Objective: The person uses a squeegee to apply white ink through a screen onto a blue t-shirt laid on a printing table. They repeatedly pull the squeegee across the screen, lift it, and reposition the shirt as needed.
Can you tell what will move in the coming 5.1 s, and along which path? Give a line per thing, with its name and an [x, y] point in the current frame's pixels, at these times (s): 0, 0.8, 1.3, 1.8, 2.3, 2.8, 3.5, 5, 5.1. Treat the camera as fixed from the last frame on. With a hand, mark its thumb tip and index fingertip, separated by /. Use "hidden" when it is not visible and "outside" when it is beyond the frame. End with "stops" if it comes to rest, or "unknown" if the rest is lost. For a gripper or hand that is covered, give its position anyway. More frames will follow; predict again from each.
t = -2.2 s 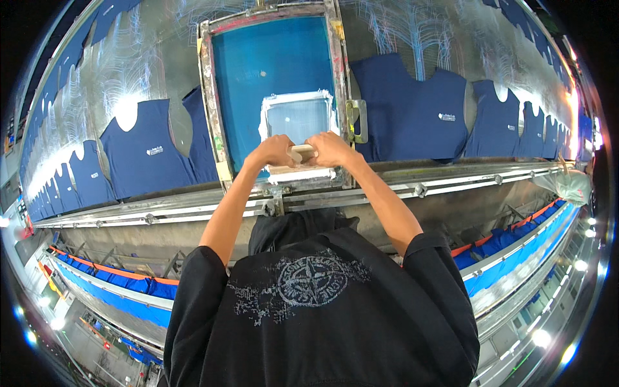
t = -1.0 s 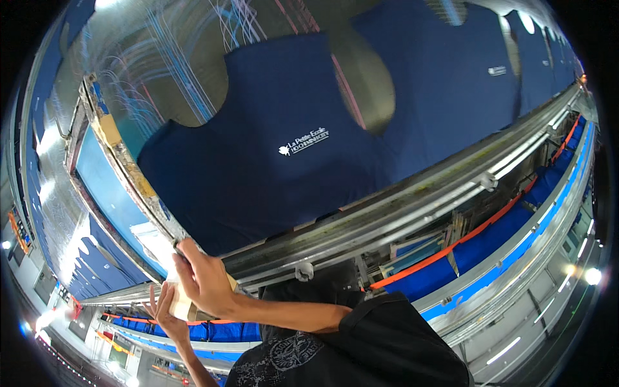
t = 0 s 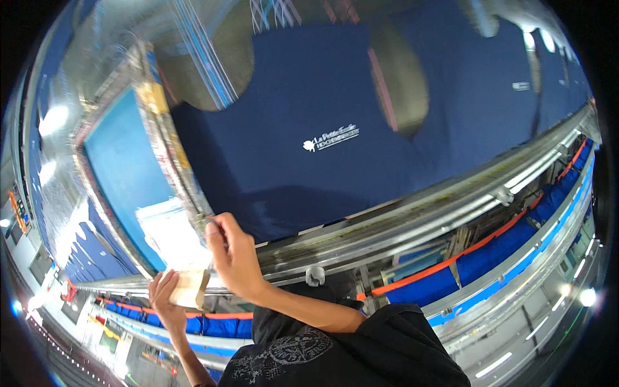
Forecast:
blue mesh printing screen with metal frame: [140, 179] [328, 380] hidden [576, 208] [563, 198] hidden hidden hidden hidden
wooden squeegee: [186, 288] [194, 308] outside [583, 196] [588, 190] hidden hidden hidden hidden
left hand: [182, 290]/[176, 276] [195, 327]/[175, 298] outside/[342, 378] [588, 198]/[580, 189] [594, 190]/[585, 184] unknown
right hand: [210, 226]/[211, 224] [538, 362]/[535, 348] unknown

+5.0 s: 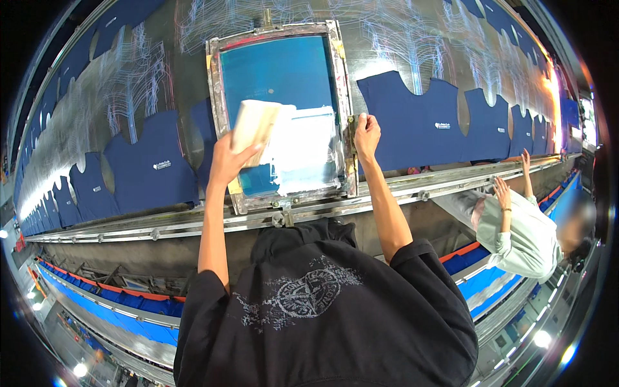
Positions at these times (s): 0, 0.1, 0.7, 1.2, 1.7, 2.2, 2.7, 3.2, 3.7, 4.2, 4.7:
blue mesh printing screen with metal frame: [280, 114] [284, 114] [284, 114] [284, 114] [284, 114] [284, 114] [284, 114] [284, 114] [298, 103] [442, 102] [437, 109]
wooden squeegee: [257, 132] [286, 121] [313, 202] [302, 137] [306, 160] [307, 171] [305, 171] [303, 118] [311, 183] [449, 162] [448, 157]
left hand: [259, 144]/[256, 133] [278, 135]/[276, 125] [302, 207]/[309, 194] [295, 143]/[304, 137] [295, 160]/[306, 153] [297, 168]/[305, 160] [300, 181]/[302, 169] [289, 129]/[292, 119] [300, 199]/[307, 179] [439, 171]/[445, 156] [444, 164]/[449, 154]
right hand: [363, 115]/[364, 118] [362, 113]/[374, 109] [326, 201]/[319, 193] [319, 139]/[316, 140] [319, 154]/[316, 153] [320, 160]/[317, 160] [317, 173]/[317, 169] [357, 112]/[362, 111] [366, 106]/[365, 113] [479, 108]/[476, 111] [473, 117]/[471, 123]

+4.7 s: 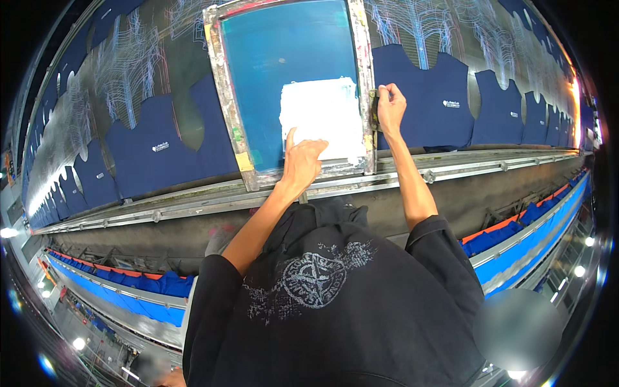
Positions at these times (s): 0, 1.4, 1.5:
wooden squeegee: [324, 148] [314, 138] [312, 118]
left hand: [316, 158]/[326, 144] [302, 148]/[313, 135] [300, 132]/[311, 119]
right hand: [383, 86]/[383, 95] [336, 142]/[329, 138] [333, 126]/[328, 123]

